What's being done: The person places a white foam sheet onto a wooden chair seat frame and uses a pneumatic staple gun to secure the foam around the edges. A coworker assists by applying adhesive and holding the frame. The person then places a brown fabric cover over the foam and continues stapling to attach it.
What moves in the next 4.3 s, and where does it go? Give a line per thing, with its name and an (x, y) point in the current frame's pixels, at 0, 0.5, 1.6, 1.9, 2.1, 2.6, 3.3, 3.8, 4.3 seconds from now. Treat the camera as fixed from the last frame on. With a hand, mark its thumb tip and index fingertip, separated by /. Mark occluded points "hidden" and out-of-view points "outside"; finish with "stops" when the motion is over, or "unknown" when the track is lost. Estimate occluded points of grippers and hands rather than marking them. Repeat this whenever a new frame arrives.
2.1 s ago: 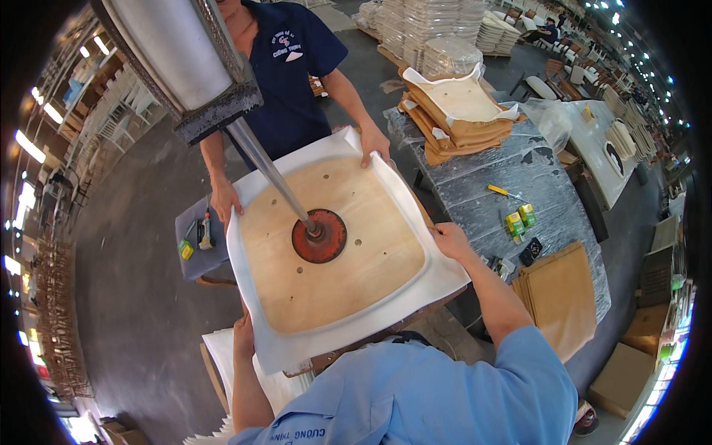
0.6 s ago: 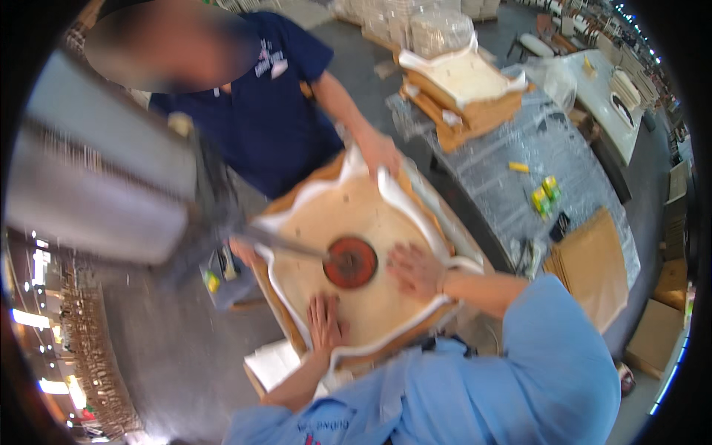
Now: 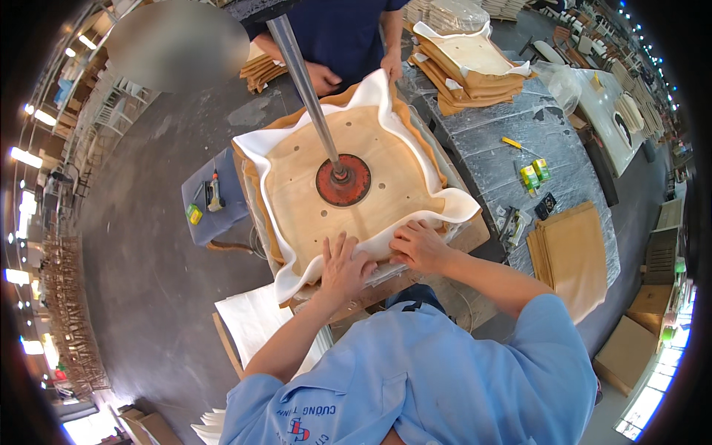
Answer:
left hand: (374, 264)/(364, 258) (365, 251)/(360, 249) (436, 234)/(453, 243) (435, 227)/(451, 237) (438, 222)/(455, 235) (296, 323)/(296, 326) (311, 275)/(312, 301) (310, 276)/(316, 295) (295, 280)/(301, 296)
right hand: (393, 256)/(397, 248) (388, 238)/(390, 234) (446, 229)/(460, 241) (447, 219)/(461, 239) (450, 219)/(460, 236) (453, 212)/(464, 228) (329, 291)/(332, 302) (313, 275)/(314, 294) (305, 285)/(313, 299)

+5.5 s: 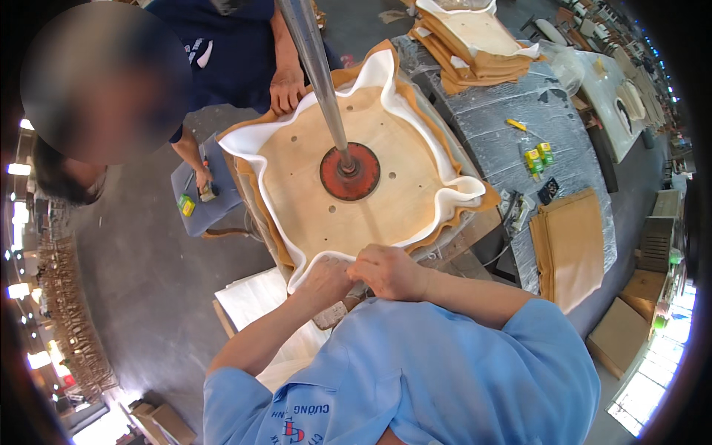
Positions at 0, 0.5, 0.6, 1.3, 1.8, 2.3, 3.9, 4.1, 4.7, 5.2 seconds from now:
wooden chair seat with white foam and brown cover: (347, 180) (348, 179) (348, 179) (350, 180) (352, 181) (364, 176) (353, 183) (352, 185) (356, 180) (357, 181)
gray pneumatic staple gun: (516, 214) (516, 214) (516, 214) (516, 214) (516, 214) (516, 214) (496, 255) (476, 239) (452, 218) (450, 218)
left hand: (360, 285)/(349, 282) (401, 262)/(385, 261) (401, 262)/(385, 265) (427, 247)/(413, 249) (422, 257)/(410, 258) (399, 259)/(391, 256) (430, 236)/(421, 231) (423, 227)/(417, 222) (425, 222)/(417, 220) (423, 220)/(419, 220)
right hand: (370, 281)/(364, 275) (414, 254)/(411, 252) (414, 254)/(410, 254) (441, 236)/(440, 236) (450, 235)/(448, 233) (458, 210)/(455, 204) (486, 262)/(487, 250) (463, 252)/(461, 246) (439, 227)/(444, 225) (439, 229)/(443, 225)

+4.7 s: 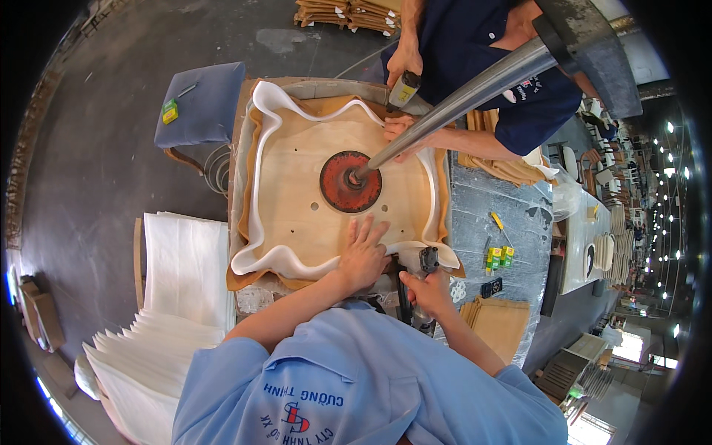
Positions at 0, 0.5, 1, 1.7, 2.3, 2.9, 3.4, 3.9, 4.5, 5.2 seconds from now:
gray pneumatic staple gun: (418, 273) (417, 271) (419, 266) (423, 262) (354, 292) (349, 284) (421, 290) (419, 270) (414, 272) (404, 273)
left hand: (387, 261)/(380, 255) (386, 258)/(381, 255) (388, 261)/(384, 254) (327, 280)/(318, 275) (328, 265)/(320, 268) (329, 264)/(323, 266) (381, 266)/(377, 248) (387, 258)/(384, 254) (382, 260)/(379, 256) (376, 263)/(371, 262)
right hand: (400, 273)/(404, 273) (400, 275)/(403, 272) (401, 269)/(408, 272) (405, 262)/(413, 266) (340, 297)/(344, 297) (331, 287)/(342, 288) (404, 285)/(408, 279) (399, 270)/(405, 271) (394, 273)/(403, 275) (386, 273)/(398, 275)

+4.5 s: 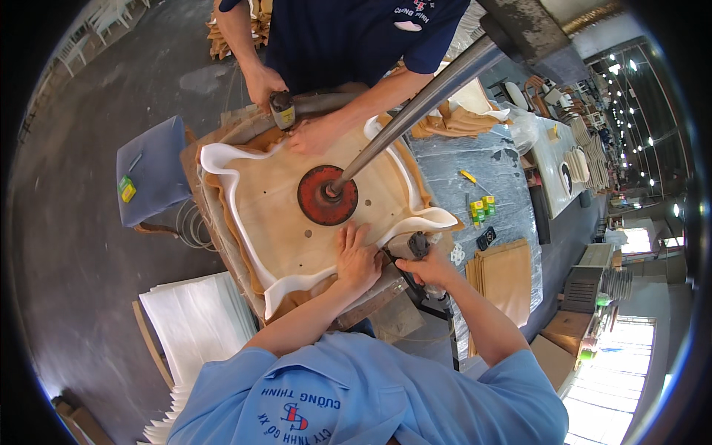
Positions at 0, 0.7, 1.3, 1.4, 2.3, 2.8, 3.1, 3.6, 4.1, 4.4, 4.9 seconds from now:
gray pneumatic staple gun: (414, 256) (406, 261) (404, 261) (404, 260) (396, 271) (391, 275) (391, 273) (386, 277) (384, 281) (379, 286) (382, 287)
left hand: (381, 256)/(375, 253) (376, 261)/(370, 261) (373, 262)/(371, 258) (373, 264)/(369, 259) (365, 268)/(360, 263) (359, 270)/(354, 265) (354, 273)/(350, 270) (351, 272)/(349, 270) (347, 275)/(346, 250) (347, 277)/(341, 242) (340, 278)/(338, 245)
right hand: (396, 263)/(404, 262) (389, 266)/(400, 263) (387, 268)/(395, 265) (386, 265)/(395, 263) (378, 277)/(385, 272) (373, 281)/(379, 274) (373, 280)/(379, 273) (368, 284)/(375, 275) (362, 284)/(371, 283) (362, 291)/(368, 287) (363, 291)/(368, 288)

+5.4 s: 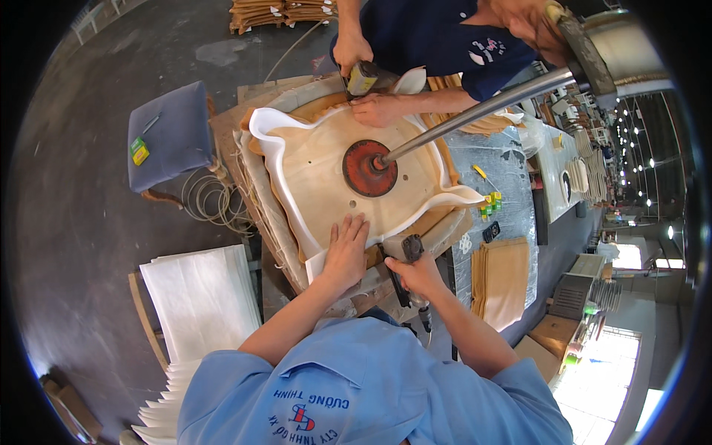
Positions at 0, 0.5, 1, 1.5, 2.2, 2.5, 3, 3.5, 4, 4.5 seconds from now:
gray pneumatic staple gun: (406, 258) (400, 282) (390, 269) (389, 266) (403, 264) (413, 262) (446, 266) (406, 296) (418, 282) (425, 263)
left hand: (364, 256)/(365, 223) (352, 300)/(354, 290) (338, 315)/(338, 287) (343, 321)/(339, 296) (296, 268)/(294, 249) (298, 262)/(298, 234) (325, 290)/(331, 266) (364, 281)/(371, 268) (388, 265)/(381, 257) (396, 255)/(390, 253)
right hand: (385, 262)/(394, 267) (384, 282)/(399, 256) (375, 276)/(390, 248) (374, 275)/(386, 247) (386, 268)/(396, 249) (397, 264)/(408, 246) (429, 266)/(435, 250) (390, 297)/(393, 290) (405, 282)/(405, 279) (411, 265)/(412, 264)

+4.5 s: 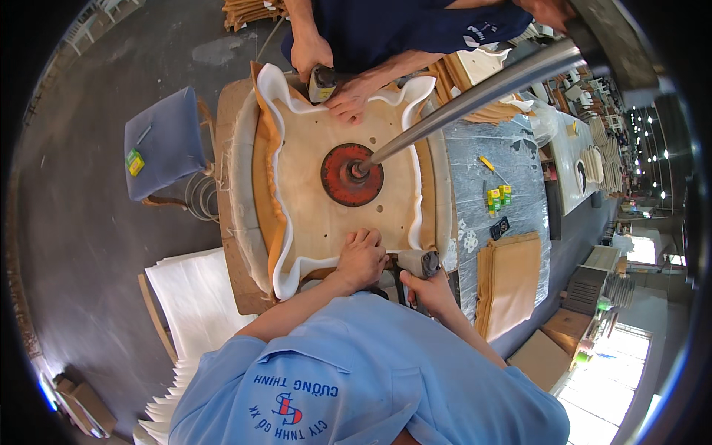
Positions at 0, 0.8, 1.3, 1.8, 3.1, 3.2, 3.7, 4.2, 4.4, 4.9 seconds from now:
gray pneumatic staple gun: (417, 270) (418, 262) (414, 269) (373, 279) (414, 271) (413, 267) (415, 264) (407, 262) stops
left hand: (387, 260)/(381, 258) (344, 276)/(338, 268) (343, 267)/(336, 267) (344, 265)/(340, 264) (387, 259)/(383, 255) (386, 257)/(385, 254) (383, 260)/(378, 253) (382, 257)/(378, 253) (377, 259)/(372, 254) (370, 260)/(366, 252)
right hand: (401, 272)/(403, 271) (397, 263)/(405, 262) (393, 269)/(402, 265) (353, 276)/(355, 282) (397, 270)/(400, 267) (396, 267)/(399, 264) (397, 264)/(403, 262) (392, 262)/(398, 260) (390, 266)/(396, 265) (385, 267)/(392, 265)

